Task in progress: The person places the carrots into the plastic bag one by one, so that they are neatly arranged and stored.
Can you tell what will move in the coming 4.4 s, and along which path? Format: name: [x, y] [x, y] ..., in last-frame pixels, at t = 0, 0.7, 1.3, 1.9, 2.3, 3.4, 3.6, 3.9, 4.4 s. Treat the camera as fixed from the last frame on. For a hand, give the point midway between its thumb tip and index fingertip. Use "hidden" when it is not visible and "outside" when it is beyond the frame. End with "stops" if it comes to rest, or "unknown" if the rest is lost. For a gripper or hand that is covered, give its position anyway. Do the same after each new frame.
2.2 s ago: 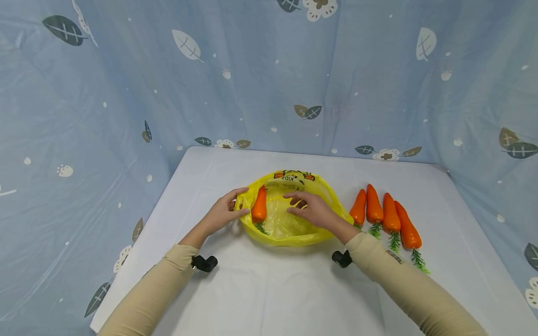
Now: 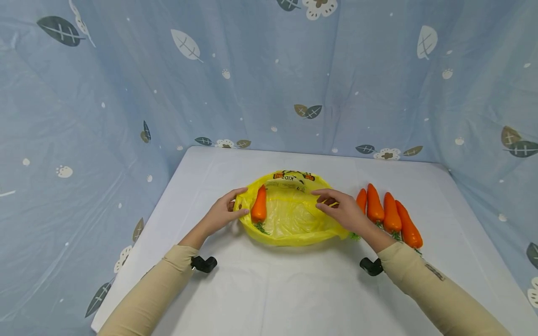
right hand: [314, 201] [323, 202] [334, 201] [344, 202] [351, 205] [376, 210] [381, 211] [387, 214] [395, 215]

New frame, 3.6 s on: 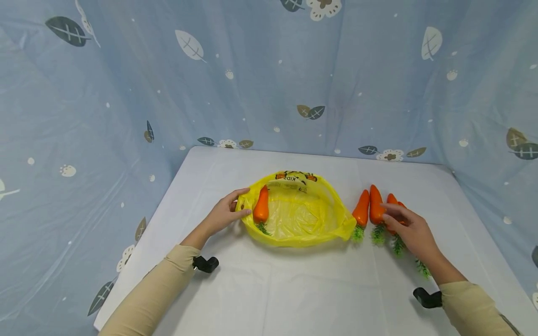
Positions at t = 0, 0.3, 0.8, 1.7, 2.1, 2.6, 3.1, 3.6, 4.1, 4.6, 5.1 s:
orange toy carrot with green leaves: [402, 204] [402, 204] [402, 204] [402, 204] [412, 234] [416, 234] [416, 232] [416, 231] [414, 228] stops
right hand: [384, 212] [390, 215] [398, 217] [412, 220] [411, 228] [415, 230] [416, 229] stops

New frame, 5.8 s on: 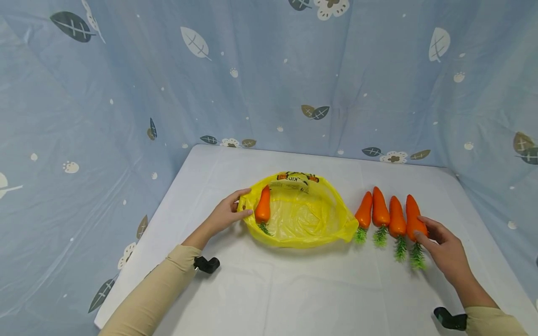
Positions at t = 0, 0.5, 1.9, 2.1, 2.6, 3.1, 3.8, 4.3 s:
orange toy carrot with green leaves: [415, 227] [414, 227] [401, 226] [399, 227] [395, 226] [392, 227] [389, 226] [385, 225]
right hand: [418, 227] [417, 227] [405, 225] [403, 226] [397, 225] [394, 225] [390, 226] [386, 227]

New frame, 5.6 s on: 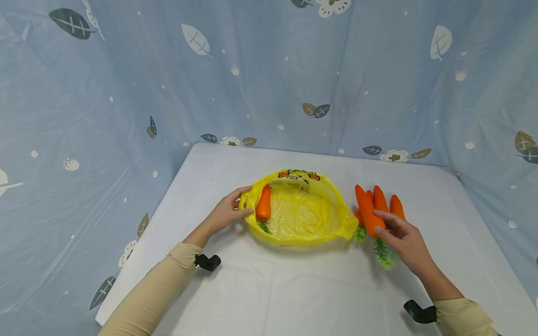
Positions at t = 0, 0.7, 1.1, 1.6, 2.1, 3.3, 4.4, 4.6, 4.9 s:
orange toy carrot with green leaves: [372, 221] [364, 219] [360, 217] [352, 216] [347, 215] [333, 213] [323, 208] [321, 205] [320, 204]
right hand: [376, 222] [366, 218] [363, 218] [353, 216] [348, 215] [333, 212] [321, 204] [319, 202] [318, 200]

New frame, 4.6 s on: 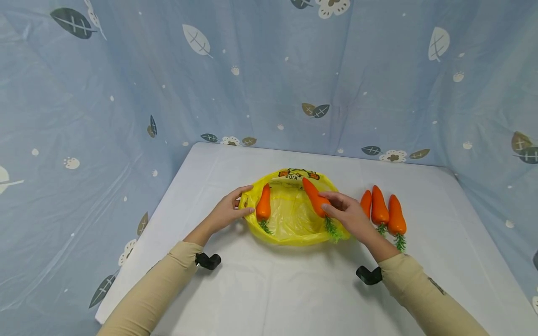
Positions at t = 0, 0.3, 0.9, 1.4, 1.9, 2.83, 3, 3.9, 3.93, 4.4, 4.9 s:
orange toy carrot with green leaves: [320, 204] [320, 203] [313, 200] [310, 198] [303, 199] [287, 203] [286, 204] [280, 207] [280, 207] stops
right hand: [319, 202] [317, 199] [311, 196] [307, 193] [300, 195] [284, 203] [283, 203] [276, 205] [276, 205] [273, 208] [271, 210]

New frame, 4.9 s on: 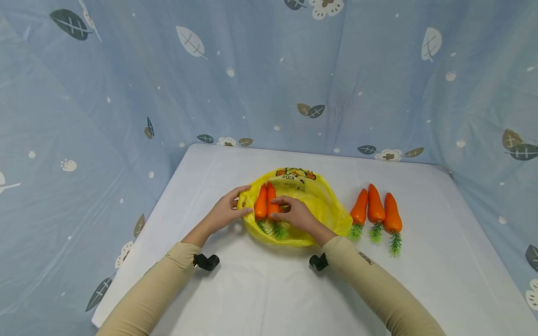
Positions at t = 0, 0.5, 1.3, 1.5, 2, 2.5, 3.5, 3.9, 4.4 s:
right hand: [268, 210] [268, 211] [272, 210] [274, 209] [284, 208] [294, 207] [307, 205] [314, 203] [320, 202]

